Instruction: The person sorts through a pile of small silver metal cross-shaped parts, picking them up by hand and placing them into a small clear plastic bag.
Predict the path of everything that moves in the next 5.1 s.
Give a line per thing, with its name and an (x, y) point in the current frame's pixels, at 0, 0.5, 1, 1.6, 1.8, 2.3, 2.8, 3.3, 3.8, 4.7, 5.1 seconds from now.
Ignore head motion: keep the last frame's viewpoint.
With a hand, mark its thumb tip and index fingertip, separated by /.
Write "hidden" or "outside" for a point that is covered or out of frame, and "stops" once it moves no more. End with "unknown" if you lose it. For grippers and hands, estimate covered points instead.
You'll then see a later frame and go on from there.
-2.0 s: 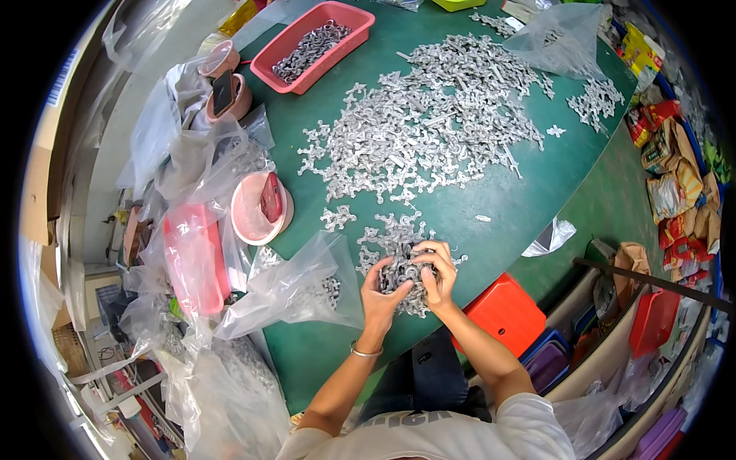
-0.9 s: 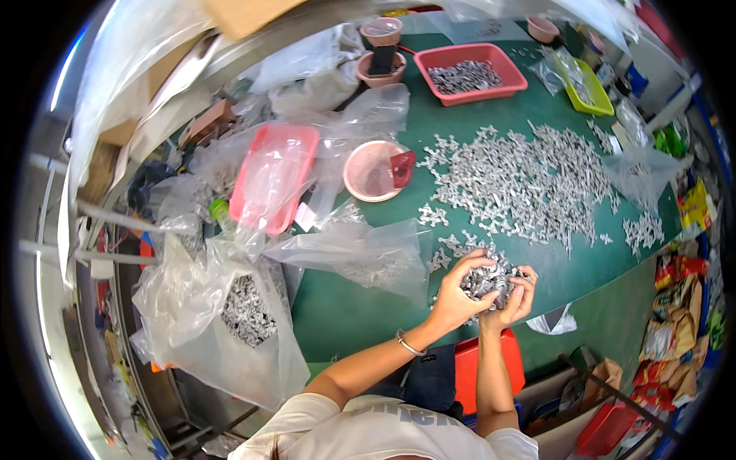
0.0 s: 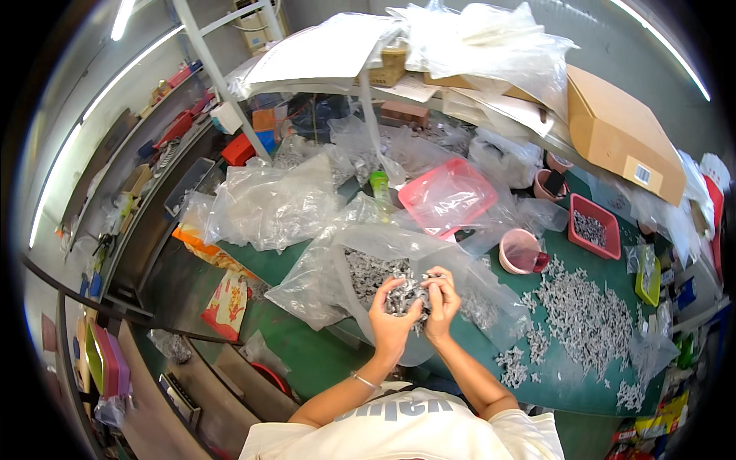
large handful of silver metal parts: (407, 298) (379, 257) hidden hidden hidden hidden hidden hidden hidden hidden hidden
handful of silver metal parts: hidden hidden hidden hidden hidden hidden hidden hidden (526, 379) (519, 395) (510, 404)
left hand: (419, 301)/(402, 282) (368, 244)/(369, 241) (398, 277)/(390, 257) (483, 397)/(496, 379) (506, 375)/(516, 354) (508, 359)/(514, 347) (507, 369)/(516, 349) (483, 416)/(486, 412) (503, 399)/(510, 408) (509, 386)/(522, 386) (511, 392)/(524, 397)
right hand: (432, 285)/(425, 285) (380, 238)/(381, 245) (506, 340)/(508, 335) (513, 397)/(517, 392) (530, 364)/(538, 354) (519, 363)/(522, 351) (515, 385)/(527, 358) (517, 389)/(527, 361) (519, 387)/(529, 372) (511, 400)/(524, 390) (504, 413)/(510, 406)

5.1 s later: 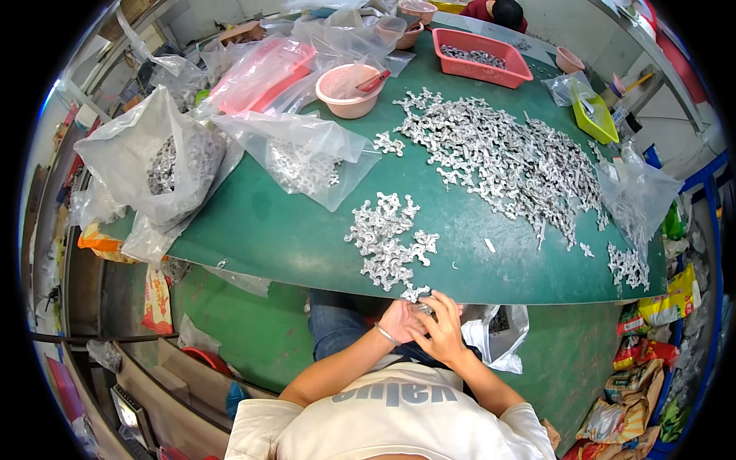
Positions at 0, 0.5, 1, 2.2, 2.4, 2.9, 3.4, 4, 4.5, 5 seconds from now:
handful of silver metal parts: (421, 310) (408, 321) (402, 331) hidden hidden hidden hidden hidden hidden hidden
handful of silver metal parts: hidden hidden hidden (389, 266) (390, 264) (390, 268) (400, 283) (393, 316) (385, 325) (326, 316)
left hand: (420, 292)/(446, 294) (407, 302)/(417, 304) (407, 306)/(413, 315) (119, 144)/(123, 139) (268, 250)/(274, 221) (390, 309)/(406, 308) (394, 295)/(419, 299) (394, 296)/(408, 298) (396, 305)/(403, 309) (320, 300)/(337, 288)
right hand: (414, 327)/(418, 314) (408, 314)/(412, 302) (402, 342)/(401, 325) (436, 280)/(442, 256) (402, 287)/(407, 239) (389, 292)/(399, 252) (399, 296)/(404, 271) (396, 334)/(394, 320) (394, 334)/(390, 325) (415, 312)/(413, 306)

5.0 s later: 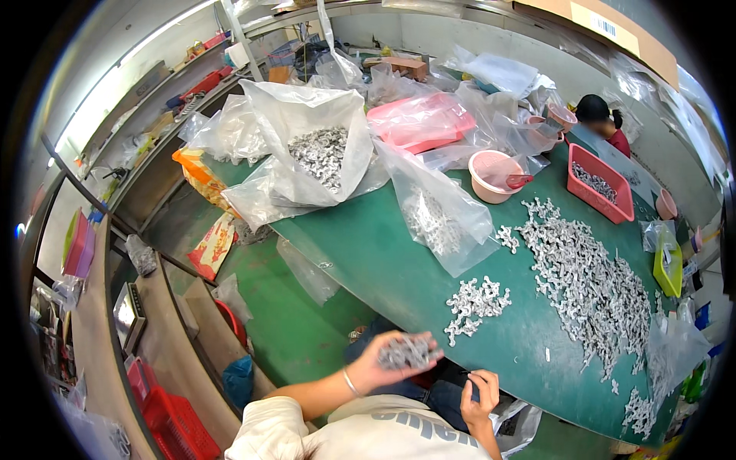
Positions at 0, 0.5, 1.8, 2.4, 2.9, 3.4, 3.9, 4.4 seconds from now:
handful of silver metal parts: (405, 353) (309, 128) hidden hidden hidden hidden hidden hidden
handful of silver metal parts: (480, 299) (480, 299) (484, 338) (475, 359) (454, 375) (435, 381) (442, 385) (451, 387)
left hand: (406, 338)/(423, 336) (292, 119)/(296, 112) (454, 360)/(473, 373) (460, 364)/(479, 375) (461, 359)/(477, 368) (457, 372)/(469, 381) (461, 375)/(474, 384) (463, 368)/(470, 375)
right hand: (469, 382)/(472, 377) (466, 385)/(466, 380) (467, 346)/(485, 322) (468, 366)/(486, 345) (453, 385)/(464, 367) (438, 398)/(441, 381) (429, 395)/(435, 383) (452, 395)/(462, 386)

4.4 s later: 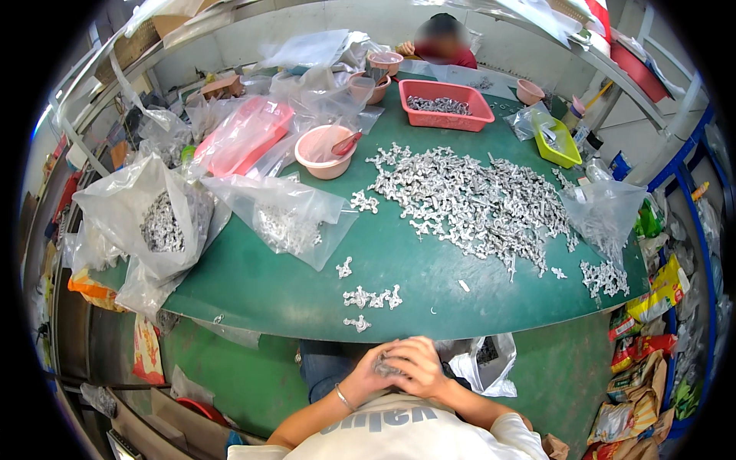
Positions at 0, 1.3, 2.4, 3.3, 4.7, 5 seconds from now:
handful of silver metal parts: (386, 367) (397, 311) (437, 255) (441, 257) (438, 249) (393, 290)
left hand: (388, 342)/(399, 345) (389, 297)/(398, 297) (423, 246)/(433, 247) (425, 247)/(435, 249) (424, 240)/(435, 243) (382, 277)/(396, 278)
right hand: (389, 375)/(392, 362) (428, 315)/(430, 310) (487, 246)/(487, 245) (511, 215)/(511, 214) (520, 157)/(519, 155) (390, 276)/(385, 255)

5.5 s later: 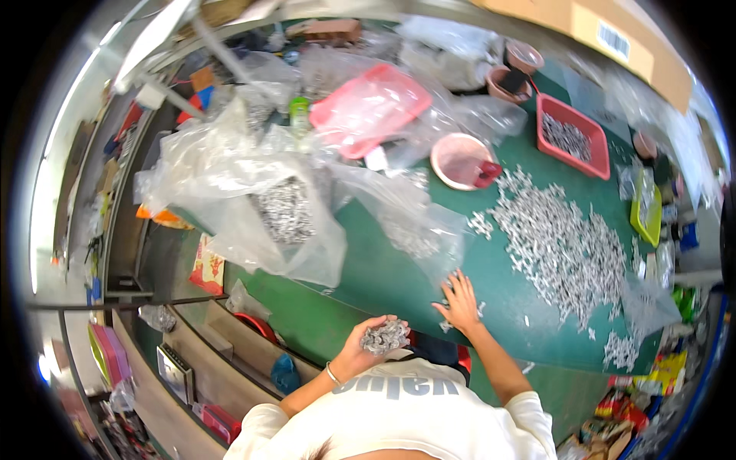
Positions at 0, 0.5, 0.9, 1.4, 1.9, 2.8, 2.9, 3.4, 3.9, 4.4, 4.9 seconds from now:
handful of silver metal parts: (385, 336) (268, 209) hidden hidden hidden hidden hidden hidden hidden hidden hidden
small bunch of silver metal parts: (453, 313) (452, 305) (453, 305) (443, 296) (443, 297) (460, 300) (461, 300) (438, 318) (419, 321) (400, 308) hidden
left hand: (381, 319)/(391, 319) (248, 209)/(253, 195) (336, 284)/(347, 267) (408, 328)/(415, 315) (415, 305)/(415, 291) (417, 308)/(421, 303) (424, 307)/(427, 304) (436, 301)/(446, 308) (421, 304)/(435, 305) (397, 284)/(410, 286) (236, 214)/(242, 205)
right hand: (435, 305)/(443, 284) (446, 321)/(454, 292) (447, 336)/(466, 304) (434, 308)/(436, 295) (435, 304)/(437, 291) (456, 291)/(457, 287) (463, 288)/(464, 284) (448, 322)/(449, 314) (453, 309)/(456, 303) (450, 309)/(450, 300) (490, 374)/(486, 378)

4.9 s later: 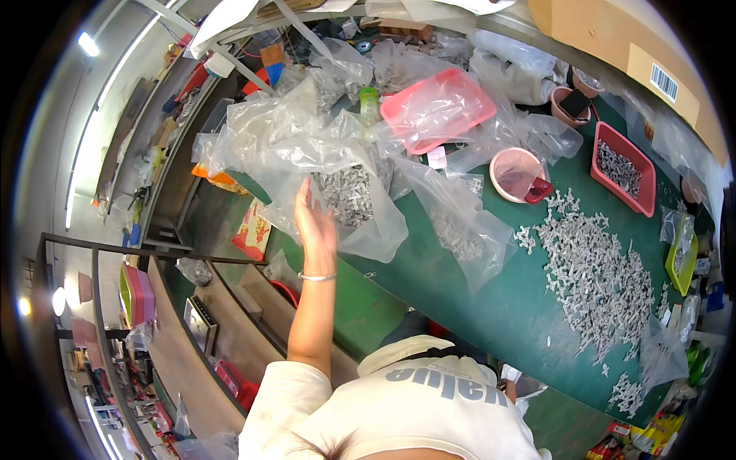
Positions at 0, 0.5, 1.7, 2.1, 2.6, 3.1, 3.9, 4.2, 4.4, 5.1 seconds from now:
heap of silver cross-shaped parts: hidden hidden hidden hidden hidden (570, 279) (557, 267) (548, 289) (543, 298) (546, 314)
left hand: (302, 188)/(308, 181) (437, 267)/(447, 261) (485, 319)/(489, 314) (488, 336)/(491, 328) (519, 349)/(523, 341) (562, 282)/(570, 265) (562, 253)/(570, 241) (545, 280)/(555, 270) (529, 300)/(540, 290) (530, 343)/(542, 330)
right hand: (505, 385)/(500, 388) (478, 408)/(476, 409) (473, 341)/(474, 341) (406, 390)/(405, 388) (485, 363)/(484, 359) (566, 324)/(572, 316) (559, 278)/(575, 265) (549, 305)/(551, 299) (546, 321)/(546, 316) (564, 338)/(567, 334)

